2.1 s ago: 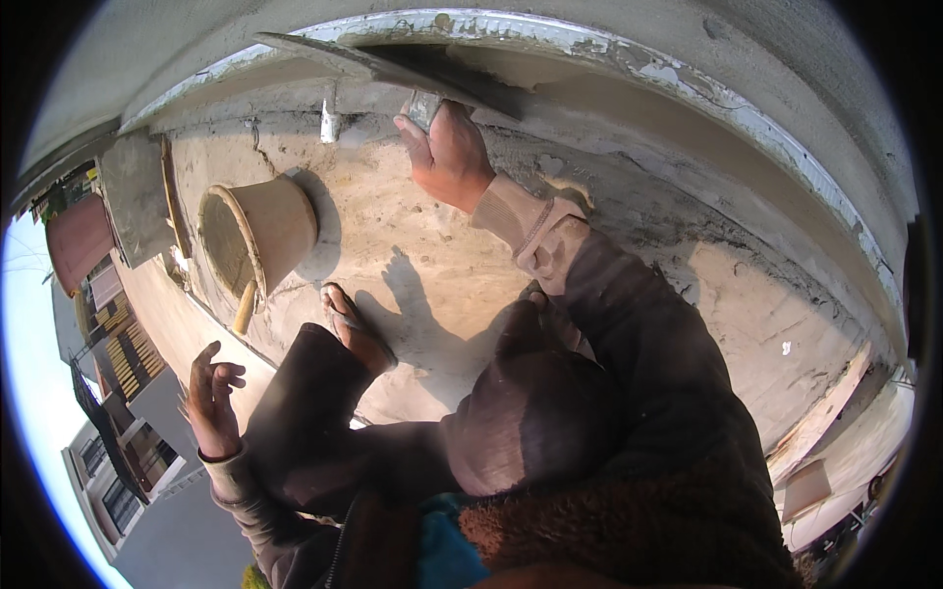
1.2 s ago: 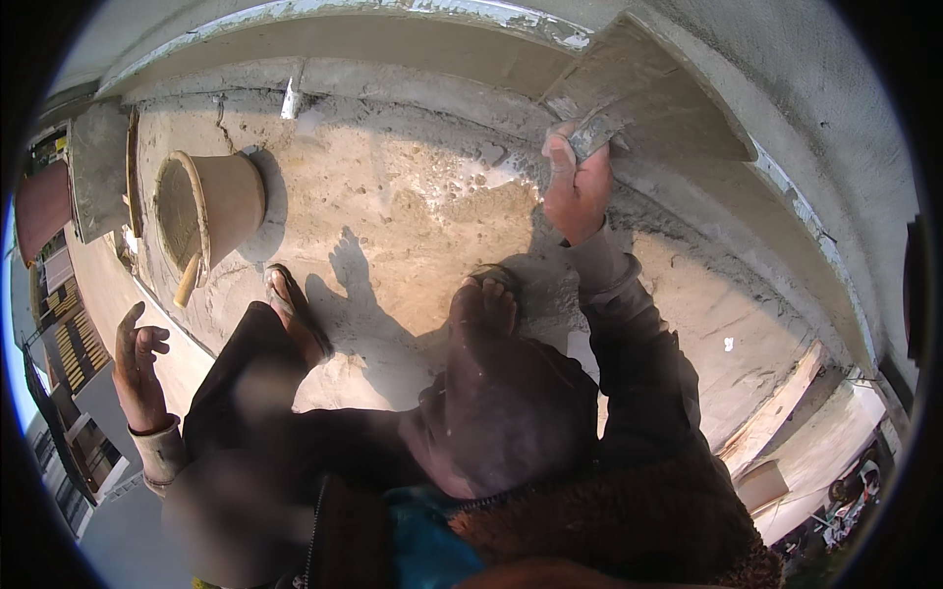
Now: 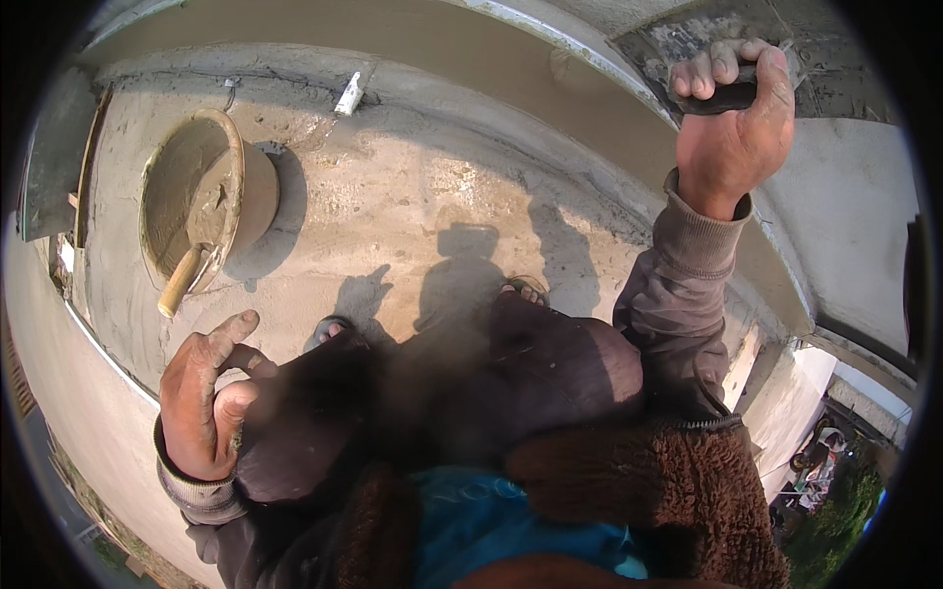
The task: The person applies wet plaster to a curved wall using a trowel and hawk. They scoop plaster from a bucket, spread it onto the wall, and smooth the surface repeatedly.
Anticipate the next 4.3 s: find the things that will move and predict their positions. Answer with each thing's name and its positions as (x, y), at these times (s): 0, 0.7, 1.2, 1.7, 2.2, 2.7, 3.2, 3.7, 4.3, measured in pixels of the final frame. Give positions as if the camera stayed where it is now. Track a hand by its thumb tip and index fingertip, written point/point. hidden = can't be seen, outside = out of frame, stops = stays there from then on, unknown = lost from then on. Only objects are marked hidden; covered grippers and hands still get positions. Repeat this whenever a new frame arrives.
large rectangular plastering float: (759, 62) (325, 28) (370, 29) (473, 44) (585, 95) (670, 161) (706, 190) (781, 286) (190, 218)
left hand: (248, 395)/(235, 323) (226, 397)/(228, 336) (217, 359)/(226, 309) (215, 290)/(228, 255) (248, 191)/(255, 165) (251, 139)/(262, 119) (248, 131)/(260, 109) (207, 179)/(219, 158) (213, 263)/(202, 239)
right hand: (737, 48)/(695, 41) (288, 57)/(302, 45) (329, 54)/(349, 40) (429, 76)/(439, 68) (536, 126)/(540, 120) (622, 178)/(622, 174) (662, 205)/(659, 203) (736, 287)/(732, 282) (227, 250)/(192, 235)

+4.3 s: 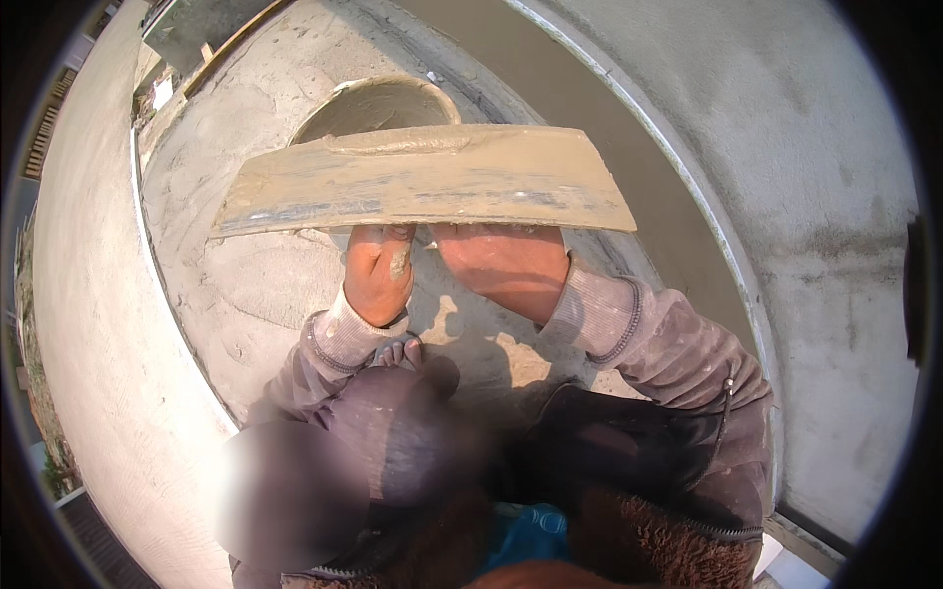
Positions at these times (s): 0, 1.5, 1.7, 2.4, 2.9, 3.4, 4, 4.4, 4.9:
large rectangular plastering float: (424, 180) (285, 163) (281, 145) (309, 147) (351, 163) (393, 189) (304, 145) (289, 174) (367, 176)
wooden-handled scooping trowel: hidden (409, 155) (440, 141) (448, 152) (496, 203) (487, 191) (473, 175) (421, 117) (326, 87)
left hand: (406, 231)/(411, 204) (259, 177)/(274, 158) (296, 153)/(302, 138) (311, 140)/(298, 127) (347, 158)/(336, 142) (385, 182)/(376, 164) (300, 155)/(291, 149) (297, 178)/(290, 160) (344, 180)/(351, 159)
right hand: (452, 235)/(431, 197) (442, 140)/(436, 124) (492, 133)/(475, 99) (500, 179)/(476, 160) (527, 236)/(508, 216) (496, 256)/(495, 239) (527, 219)/(518, 201) (498, 193)/(495, 141) (423, 169)/(387, 111)

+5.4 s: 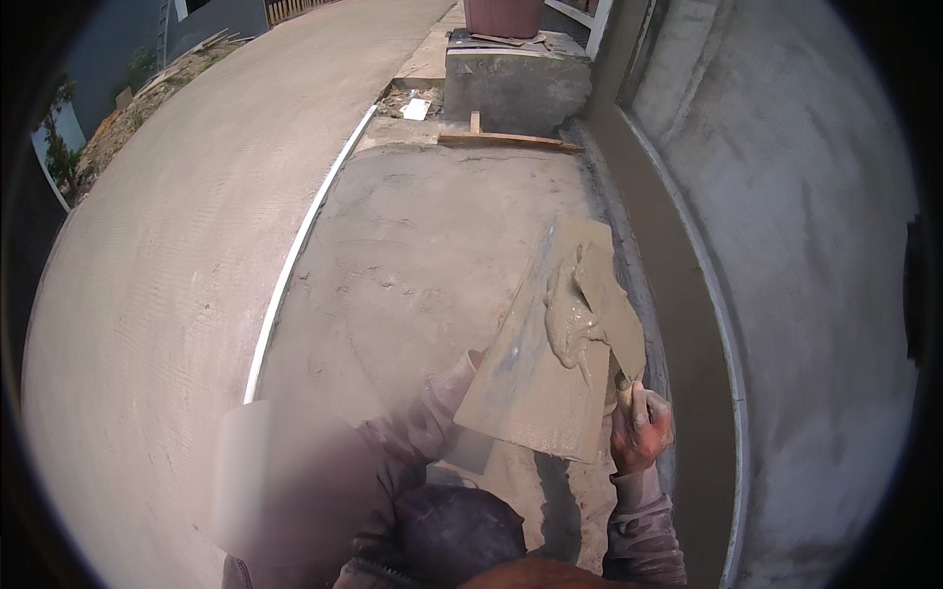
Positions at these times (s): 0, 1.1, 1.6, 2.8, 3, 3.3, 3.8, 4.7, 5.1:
large rectangular plastering float: (548, 342) (510, 337) (538, 365) (613, 331) (696, 375) (730, 442) outside outside outside
wooden-handled scooping trowel: (619, 331) (632, 399) (637, 394) (628, 373) stops
left hand: (544, 359)/(551, 343) (548, 353)/(557, 328) (566, 398)/(580, 368) (597, 412)/(614, 388) (672, 378)/(684, 357) (727, 437)/(739, 418) outside/(764, 578) outside outside
right hand: (626, 403)/(635, 384) (650, 467)/(646, 457) (659, 461)/(678, 430) (595, 469)/(595, 454) (592, 549)/(600, 532) outside outside unknown

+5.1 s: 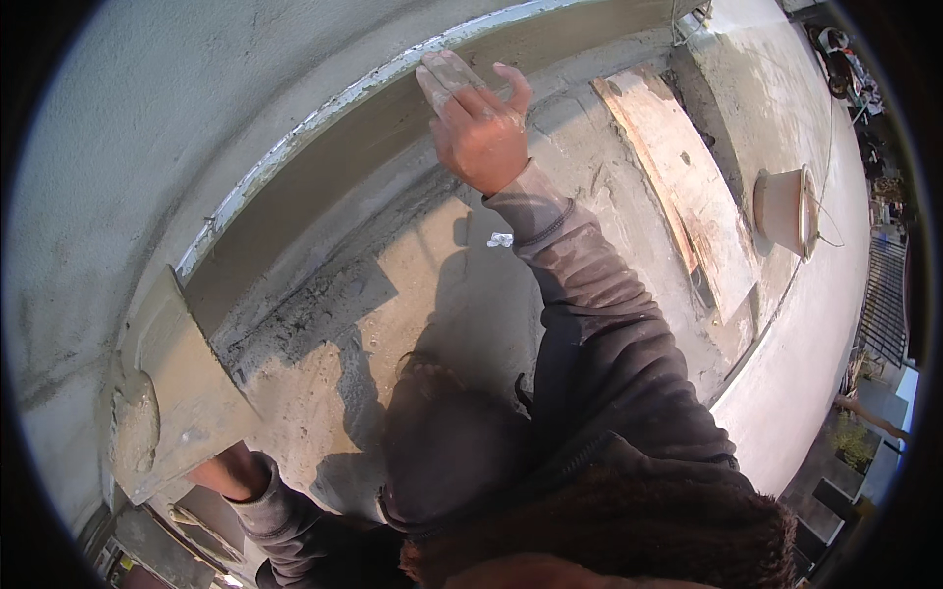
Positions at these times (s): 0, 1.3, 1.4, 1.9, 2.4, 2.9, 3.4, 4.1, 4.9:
large rectangular plastering float: (174, 390) (118, 290) (103, 274) (67, 304) (76, 335) (152, 259) (341, 270) (292, 220) (330, 229)
left hand: (191, 403)/(167, 394) (156, 313)/(127, 295) (147, 301)/(113, 281) (93, 334)/(77, 280) (105, 353)/(87, 303) (269, 536)/(236, 507) (268, 565)/(255, 553) (253, 562)/(231, 543) (249, 559)/(227, 539)
right hand: (445, 110)/(421, 77) (261, 425)/(197, 437) (215, 446)/(148, 451) (139, 363)/(88, 308) (118, 412)/(70, 372) (228, 291)/(168, 263) (367, 281)/(345, 266) (317, 251)/(315, 221) (363, 249)/(351, 219)

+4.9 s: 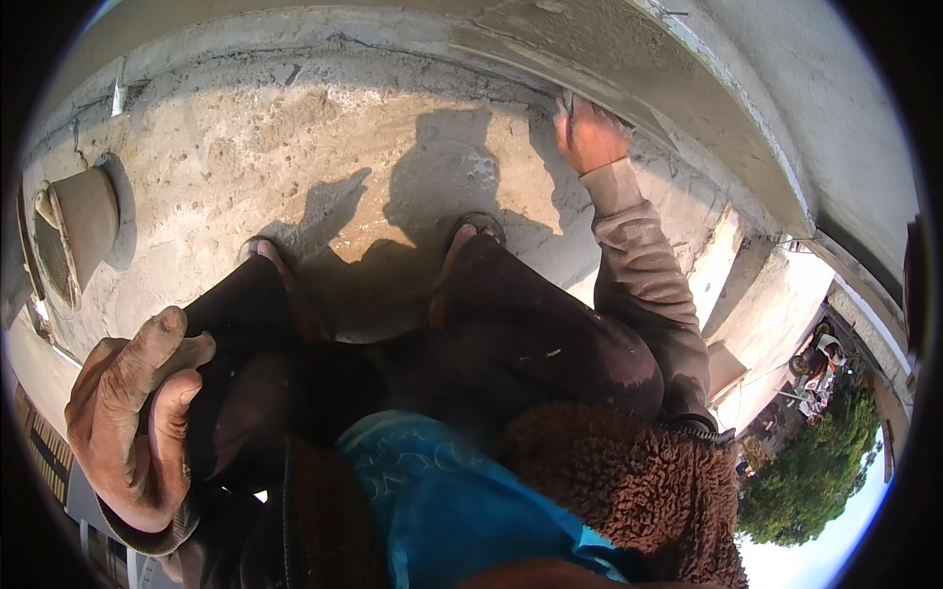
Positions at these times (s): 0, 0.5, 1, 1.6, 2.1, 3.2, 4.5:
large rectangular plastering float: (553, 74) (552, 48) (717, 70) (457, 24) outside outside (621, 131)
left hand: (194, 374)/(169, 309) (207, 360)/(193, 309) (225, 398)/(192, 338) (210, 454)/(180, 390) (207, 468)/(175, 412) (190, 458)/(165, 413) (169, 352)/(158, 296)
right hand: (557, 115)/(575, 90) (552, 84)/(572, 66) (650, 89)/(671, 71) (461, 71)/(480, 47) (503, 8)/outside (512, 7)/outside (616, 144)/(630, 119)

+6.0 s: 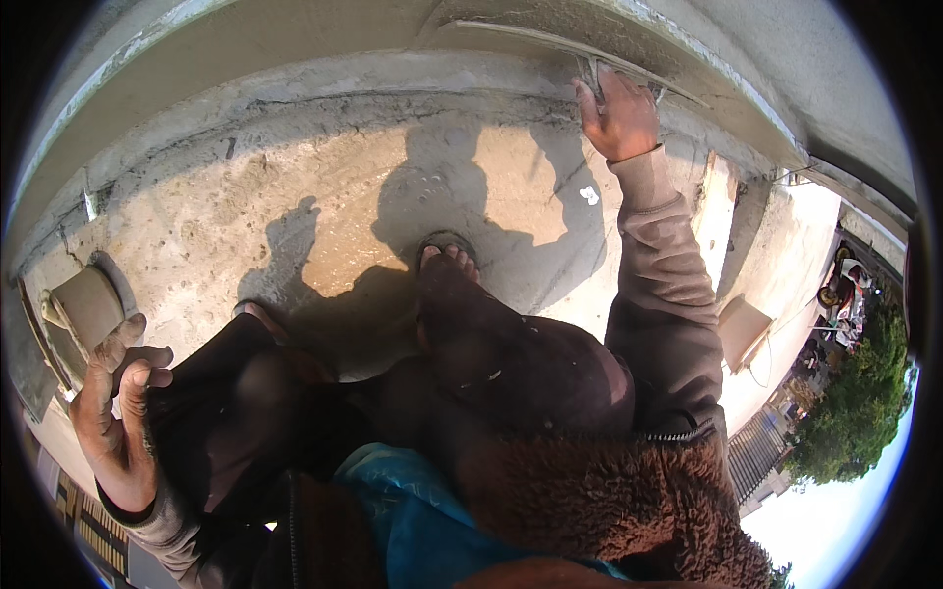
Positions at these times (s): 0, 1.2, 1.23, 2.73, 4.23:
large rectangular plastering float: (586, 52) (555, 7) (580, 2) (103, 114) (521, 13)
left hand: (134, 361)/(135, 322) (149, 428)/(141, 389) (150, 430)/(140, 390) (143, 469)/(137, 430) (44, 358)/(44, 317)
right hand: (578, 89)/(591, 78) (547, 58)/(569, 47) (558, 54)/(578, 41) (122, 170)/(131, 122) (437, 70)/(451, 46)

